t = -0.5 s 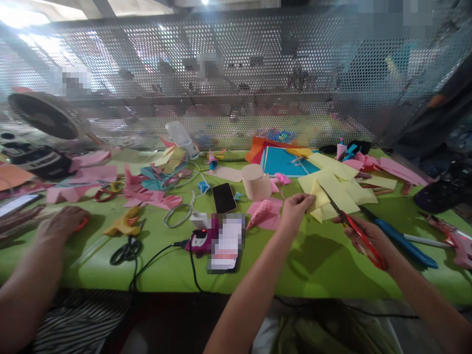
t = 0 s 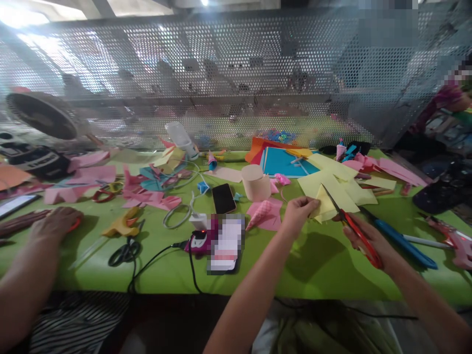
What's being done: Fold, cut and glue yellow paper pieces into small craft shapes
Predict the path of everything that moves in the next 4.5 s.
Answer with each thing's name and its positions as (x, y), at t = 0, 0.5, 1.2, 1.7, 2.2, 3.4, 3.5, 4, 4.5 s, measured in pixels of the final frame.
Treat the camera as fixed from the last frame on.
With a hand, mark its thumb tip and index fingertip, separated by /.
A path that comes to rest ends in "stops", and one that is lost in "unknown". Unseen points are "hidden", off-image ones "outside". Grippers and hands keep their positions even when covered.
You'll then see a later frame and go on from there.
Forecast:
red-handled scissors: (353, 227) (352, 227) (356, 223) (363, 204) hidden (405, 217) stops
folded yellow paper triangle: (324, 203) (324, 203) (325, 204) (332, 219) (313, 213) (313, 213) (313, 213) (312, 212) (323, 191)
folded yellow paper piece: hidden hidden hidden hidden (306, 189) (303, 190) (303, 189) (299, 188) (295, 187)
left hand: (323, 199)/(318, 207) (324, 201)/(319, 209) (324, 201)/(320, 208) (330, 218)/(329, 223) (308, 197)/(306, 203) (300, 190)/(299, 195) (300, 190)/(299, 195) (296, 190)/(296, 193) (294, 191)/(294, 190)
right hand: (338, 229)/(335, 221) (338, 226)/(334, 222) (343, 223)/(338, 219) (341, 208)/(348, 196) unknown

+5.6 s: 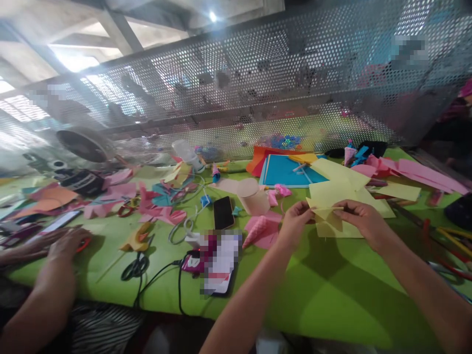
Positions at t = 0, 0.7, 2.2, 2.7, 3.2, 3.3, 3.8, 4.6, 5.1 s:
folded yellow paper piece: (322, 206) (314, 208) (318, 213) (321, 211) (323, 216) (323, 216) (322, 214) stops
left hand: (319, 207)/(315, 205) (311, 209)/(313, 206) (321, 212)/(324, 202) (328, 220)/(327, 202) (322, 225)/(319, 214) (323, 224)/(320, 215) (327, 214)/(327, 209) (325, 212)/(327, 210) (322, 210)/(325, 210)
right hand: (334, 210)/(331, 210) (334, 210)/(333, 201) (328, 220)/(323, 216) (329, 214)/(333, 209) (334, 209)/(338, 206) (335, 209)/(339, 208) (336, 208)/(341, 209) (335, 208)/(341, 206) (333, 209)/(336, 210)

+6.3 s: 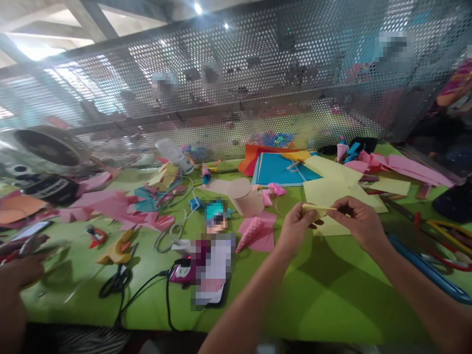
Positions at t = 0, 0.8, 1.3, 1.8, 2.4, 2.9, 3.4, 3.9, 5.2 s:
folded yellow paper triangle: (317, 211) (314, 212) (312, 209) (314, 211) (312, 208) (290, 202) stops
folded yellow paper piece: (316, 209) (314, 212) (312, 208) (315, 210) (316, 210) (318, 228) (323, 216) (324, 216) (316, 210)
left hand: (319, 209)/(316, 213) (318, 215)/(317, 210) (323, 213)/(322, 210) (322, 216)/(321, 213) (323, 218)/(321, 214) (312, 210)/(318, 208) (317, 212)/(309, 216) stops
right hand: (328, 211)/(332, 212) (323, 217)/(325, 217) (323, 217)/(325, 216) (328, 213)/(332, 210) (330, 210)/(334, 209) (332, 222)/(335, 220) (333, 210)/(329, 209) (349, 207)/(350, 207) unknown

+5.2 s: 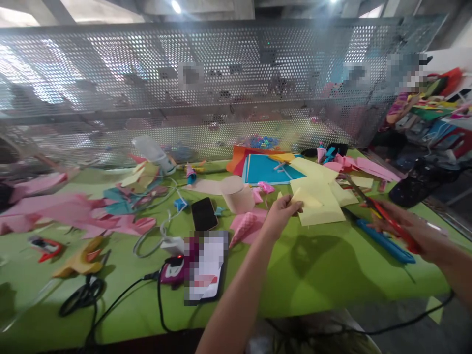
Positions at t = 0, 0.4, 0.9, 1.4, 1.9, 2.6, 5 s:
folded yellow paper piece: (304, 200) (306, 199) (306, 200) (306, 200) (307, 200) (306, 200) (315, 211)
left hand: (305, 202)/(302, 204) (306, 202)/(303, 205) (306, 204)/(303, 206) (307, 204)/(304, 207) (307, 205)/(303, 208) (306, 202)/(303, 208) (314, 211)/(310, 216)

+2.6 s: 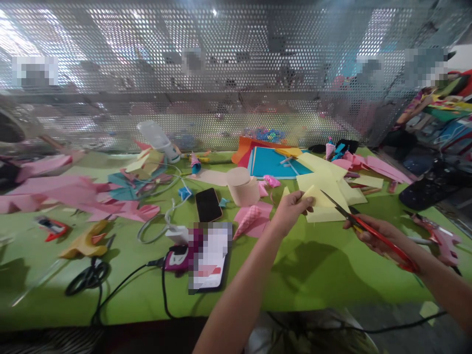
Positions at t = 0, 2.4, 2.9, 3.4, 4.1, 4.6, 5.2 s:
red-handled scissors: (363, 224) (357, 226) (387, 202) (383, 203) (376, 204) stops
folded yellow paper triangle: (285, 192) (285, 192) (285, 192) (285, 192) (280, 204) (286, 198) (315, 181)
folded yellow paper piece: (316, 197) (325, 208) (309, 193) (285, 181) (279, 180) (279, 179) (307, 182)
left hand: (316, 198)/(311, 204) (324, 208)/(319, 214) (306, 198)/(305, 202) (288, 187)/(284, 185) (279, 185)/(277, 186) (281, 184)/(279, 184) (298, 196)/(298, 193)
right hand: (354, 232)/(345, 228) (347, 237)/(344, 231) (385, 205)/(384, 195) unknown

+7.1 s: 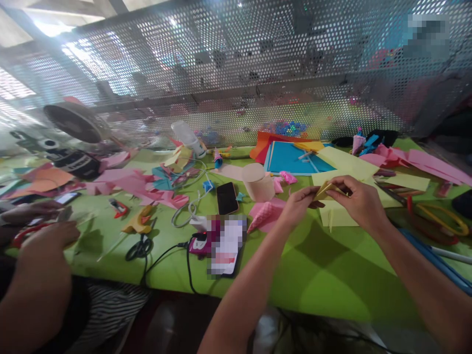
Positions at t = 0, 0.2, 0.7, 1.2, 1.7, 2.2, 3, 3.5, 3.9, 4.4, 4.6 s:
folded yellow paper triangle: (322, 191) (323, 190) (327, 187) (328, 188) (329, 187) (331, 186) (333, 188) (329, 186) (328, 192) (331, 195) (326, 194)
left hand: (316, 195)/(324, 188) (316, 195)/(324, 188) (322, 197)/(326, 191) (321, 197)/(324, 192) (321, 196)/(322, 193) (322, 192)/(319, 196) (314, 190)/(312, 199) (319, 187)/(312, 199) (317, 193)/(312, 203) (320, 188)/(316, 190) (317, 186)/(315, 188)
right hand: (328, 190)/(329, 185) (328, 191)/(329, 185) (328, 190)/(330, 182) (330, 187)/(329, 185) (333, 186)/(333, 187) (338, 182)/(338, 182) (350, 178)/(340, 180) (334, 189)/(337, 194) (328, 193)/(327, 184) (334, 186)/(335, 187) (332, 189)/(334, 188)

